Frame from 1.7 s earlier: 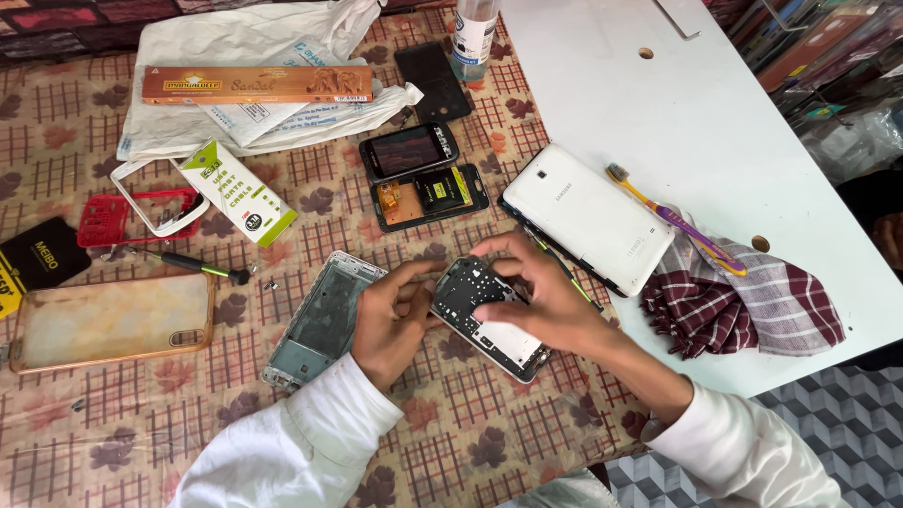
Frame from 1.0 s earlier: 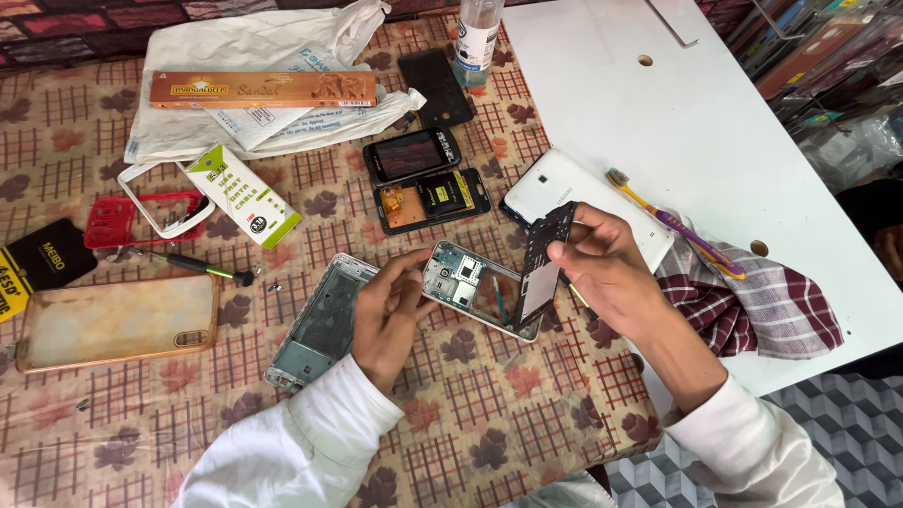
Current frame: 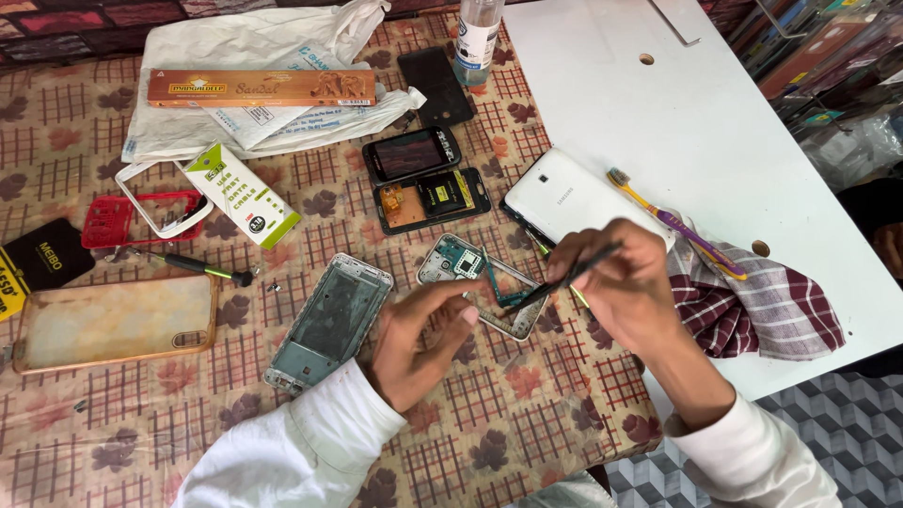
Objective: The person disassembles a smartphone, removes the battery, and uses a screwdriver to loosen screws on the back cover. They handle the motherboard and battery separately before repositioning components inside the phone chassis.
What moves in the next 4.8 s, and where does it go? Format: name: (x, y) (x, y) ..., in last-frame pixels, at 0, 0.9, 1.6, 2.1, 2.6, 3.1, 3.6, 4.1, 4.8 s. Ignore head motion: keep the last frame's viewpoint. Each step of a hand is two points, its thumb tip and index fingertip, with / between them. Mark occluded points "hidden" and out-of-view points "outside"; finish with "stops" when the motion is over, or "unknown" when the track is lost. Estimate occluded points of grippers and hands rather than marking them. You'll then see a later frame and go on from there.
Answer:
black phone inner chassis plate with silver panel: (562, 279) (475, 317) (444, 287) (436, 284) stops
left hand: (472, 319)/(474, 286) (448, 298)/(444, 243) (409, 279)/(398, 230) (400, 277)/(390, 226) stops
right hand: (575, 278)/(586, 267) (536, 296)/(529, 276) (521, 318)/(516, 302) (521, 314)/(512, 308) (526, 321)/(511, 314) (520, 335)/(507, 317) (517, 358)/(504, 330) (507, 345)/(504, 317) (504, 347)/(499, 321)

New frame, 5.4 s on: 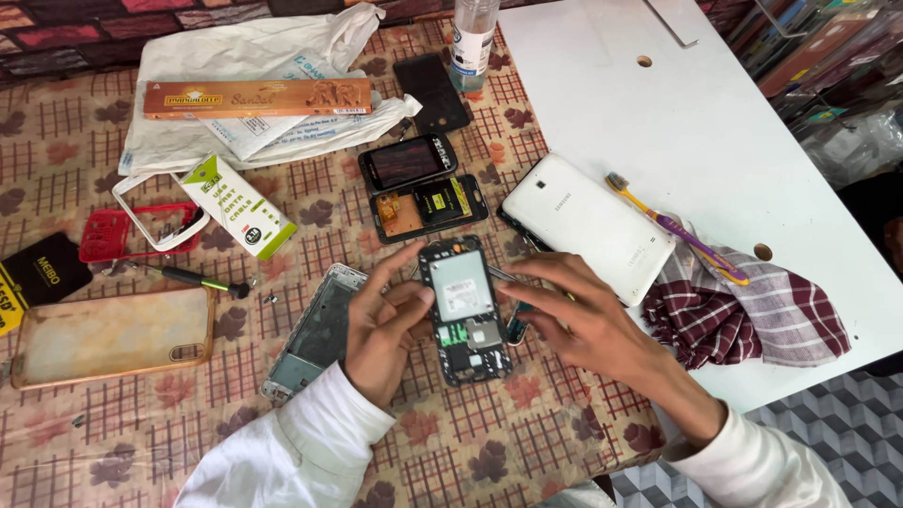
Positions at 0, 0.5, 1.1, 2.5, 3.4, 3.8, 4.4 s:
black phone inner chassis plate with silver panel: (464, 310) (489, 336) (492, 339) (500, 351) (547, 266) (487, 261) (475, 288)
white-rimmed phone housing with green circuit board: (508, 296) (508, 296) (508, 296) (508, 296) (508, 296) (466, 302) (453, 313)
left hand: (428, 300)/(420, 246) (456, 319)/(454, 269) (460, 324)/(458, 272) (460, 328)/(461, 280) (421, 293)/(418, 264) (420, 301)/(416, 247) (426, 312)/(412, 249)
right hand: (530, 319)/(504, 291) (524, 301)/(492, 275) (519, 302)/(495, 281) (526, 312)/(501, 285) (538, 278)/(530, 266) (523, 294)/(520, 294) (523, 299)/(504, 269)

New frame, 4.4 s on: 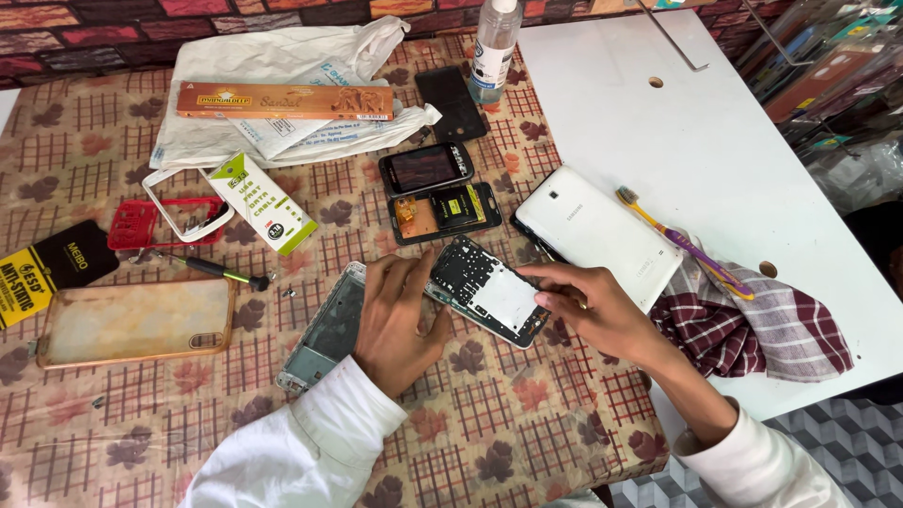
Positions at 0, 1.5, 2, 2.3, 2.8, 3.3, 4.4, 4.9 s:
white-rimmed phone housing with green circuit board: (467, 312) (481, 319) (483, 317) (487, 317) (484, 318) (487, 320) (484, 320) (470, 312)
left hand: (441, 310)/(430, 247) (452, 319)/(436, 252) (454, 318)/(445, 270) (452, 315)/(451, 271) (445, 311)/(456, 269) (449, 315)/(460, 279) (446, 308)/(445, 257) (446, 312)/(443, 252)
right hand: (536, 302)/(518, 271) (515, 331)/(511, 282) (512, 361)/(512, 292) (516, 350)/(511, 297) (507, 343)/(519, 290) (545, 327)/(535, 303) (528, 339)/(519, 308) (499, 335)/(502, 308)

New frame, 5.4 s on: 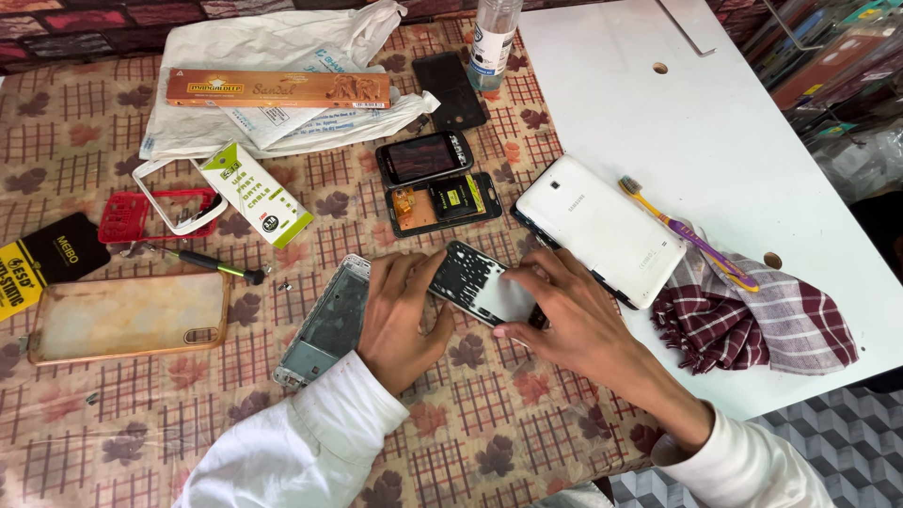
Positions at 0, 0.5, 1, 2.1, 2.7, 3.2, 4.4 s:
black phone inner chassis plate with silver panel: (485, 288) (481, 292) (488, 296) (505, 304) (504, 306) (517, 310) (527, 307)
white-rimmed phone housing with green circuit board: (473, 312) (499, 331) (497, 327) (497, 327) (499, 329) (517, 334) (510, 333)
left hand: (445, 306)/(442, 246) (457, 314)/(449, 254) (454, 313)/(436, 234) (455, 306)/(449, 275) (458, 306)/(456, 265) (473, 314)/(469, 267) (483, 322)/(476, 267)
right hand: (499, 339)/(508, 281) (467, 320)/(471, 253) (466, 323)/(452, 260) (489, 290)/(495, 272) (486, 293)/(485, 264) (490, 284)/(483, 257) (522, 347)/(513, 265)

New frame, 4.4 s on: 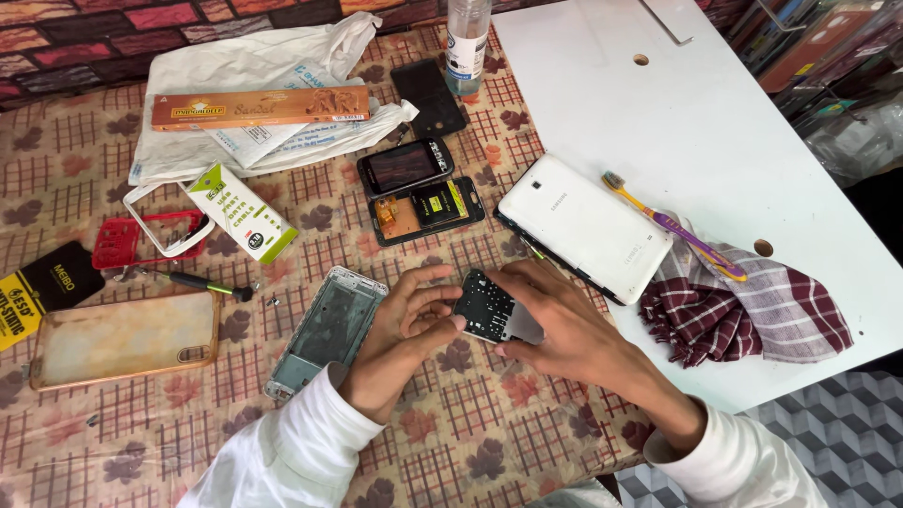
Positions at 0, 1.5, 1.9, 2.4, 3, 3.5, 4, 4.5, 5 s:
white-rimmed phone housing with green circuit board: (488, 339) (476, 342) (477, 343) (478, 343) (507, 345) (507, 347) (505, 346) (503, 349) (501, 285)
left hand: (459, 330)/(452, 276) (463, 354)/(451, 268) (465, 353)/(449, 268) (465, 354)/(449, 269) (466, 353)/(448, 267) (468, 350)/(452, 281) (469, 348)/(454, 296) (467, 357)/(466, 283) (450, 316)/(465, 306)
right hand: (503, 352)/(488, 271) (501, 355)/(486, 302) (502, 356)/(484, 307) (498, 358)/(481, 307) (579, 359)/(547, 318) (564, 369)/(532, 330) (562, 364)/(541, 308) (543, 370)/(526, 299) (504, 322)/(502, 288)

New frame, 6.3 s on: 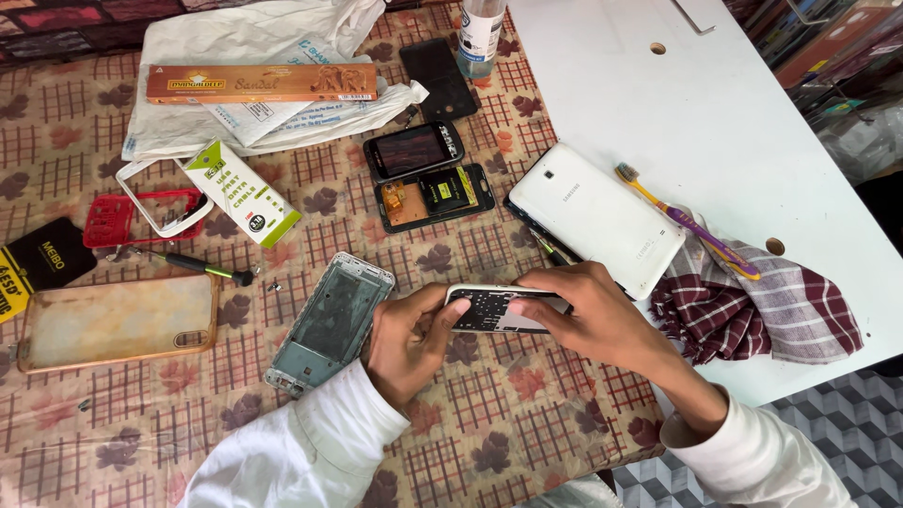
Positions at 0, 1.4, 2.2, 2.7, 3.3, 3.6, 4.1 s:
black phone inner chassis plate with silver panel: (501, 310) (487, 298) (497, 299) (503, 299) (505, 299) (505, 299) (506, 306)
white-rimmed phone housing with green circuit board: (501, 291) (481, 287) (487, 313) (493, 321) (498, 318) (494, 322) (491, 332)
left hand: (462, 304)/(452, 311) (466, 310)/(460, 297) (468, 323)/(473, 304) (479, 336)/(481, 305) (478, 330)/(482, 310) (485, 342)/(486, 309) (459, 338)/(482, 313)
right hand: (515, 310)/(515, 294) (531, 300)/(531, 294) (521, 307)/(523, 295) (543, 303)/(533, 299) (540, 304)/(531, 300) (540, 303)/(532, 296) (519, 328)/(525, 320)

